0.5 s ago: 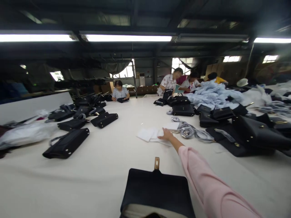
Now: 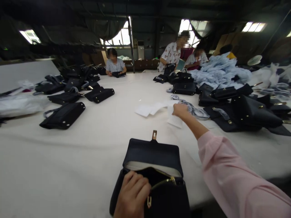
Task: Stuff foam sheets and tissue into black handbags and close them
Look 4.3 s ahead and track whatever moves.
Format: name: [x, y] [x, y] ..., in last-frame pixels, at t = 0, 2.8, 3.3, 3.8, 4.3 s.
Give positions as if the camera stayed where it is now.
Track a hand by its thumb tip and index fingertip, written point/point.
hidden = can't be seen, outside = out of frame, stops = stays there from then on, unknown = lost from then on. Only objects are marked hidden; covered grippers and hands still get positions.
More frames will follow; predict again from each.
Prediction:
black handbag with gold clasp: [151, 185] hidden [143, 194] outside outside
white foam sheet: [172, 110] hidden hidden outside outside

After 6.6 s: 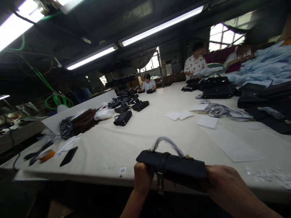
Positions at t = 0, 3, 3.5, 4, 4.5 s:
black handbag with gold clasp: [123, 118] [123, 118] [127, 120] [131, 122] [169, 150]
left hand: [150, 164]/[152, 169] [132, 135]/[130, 132] unknown

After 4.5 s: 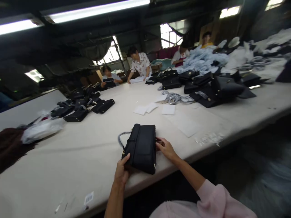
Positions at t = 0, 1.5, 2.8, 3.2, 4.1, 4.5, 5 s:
black handbag with gold clasp: [141, 147] [149, 148] stops
left hand: [131, 153]/[131, 150] [149, 145]/[147, 139] stops
right hand: [156, 143]/[155, 138] [162, 166]/[159, 161] [220, 136]/[219, 138] [227, 146]/[219, 144] [162, 166]/[160, 166] [162, 167]/[163, 171] [163, 164]/[163, 168]

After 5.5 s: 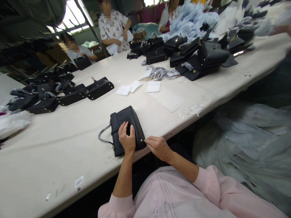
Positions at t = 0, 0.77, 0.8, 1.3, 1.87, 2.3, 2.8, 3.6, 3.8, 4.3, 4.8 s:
right hand: [146, 144]/[144, 144] [147, 143]/[145, 142] [147, 143]/[145, 142] [160, 127]/[158, 127] [203, 110]/[201, 111] [205, 116]/[198, 115] [142, 114]/[141, 114] [134, 110]/[133, 111] [140, 106]/[139, 107] [200, 107]/[198, 107] [208, 113]/[200, 112]

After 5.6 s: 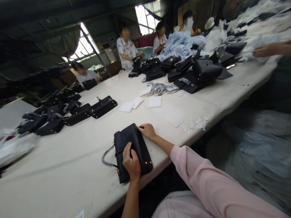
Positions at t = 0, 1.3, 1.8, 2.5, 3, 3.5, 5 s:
black handbag with gold clasp: [132, 152] [133, 152] [133, 151] [134, 152] [132, 155] [131, 153] [148, 143]
left hand: [131, 150]/[132, 143] [131, 150]/[131, 143] [131, 150]/[132, 143] [132, 150]/[132, 143] [133, 150]/[133, 143] [128, 155]/[132, 147] [129, 155]/[129, 155]
right hand: [139, 128]/[138, 128] [140, 129]/[139, 129] [140, 128]/[138, 129] [170, 125]/[168, 125] [204, 125]/[205, 128] unknown

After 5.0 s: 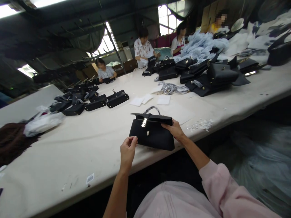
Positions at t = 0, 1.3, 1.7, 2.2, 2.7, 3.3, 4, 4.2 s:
black handbag with gold clasp: [152, 132] [152, 140] stops
left hand: [135, 137]/[135, 138] [144, 142]/[149, 138] [145, 142]/[149, 139] [143, 142]/[149, 139] [147, 143]/[150, 141] [149, 143]/[149, 143] [147, 136]/[147, 137] [145, 138]/[148, 136]
right hand: [162, 125]/[163, 120] [157, 130]/[157, 129] stops

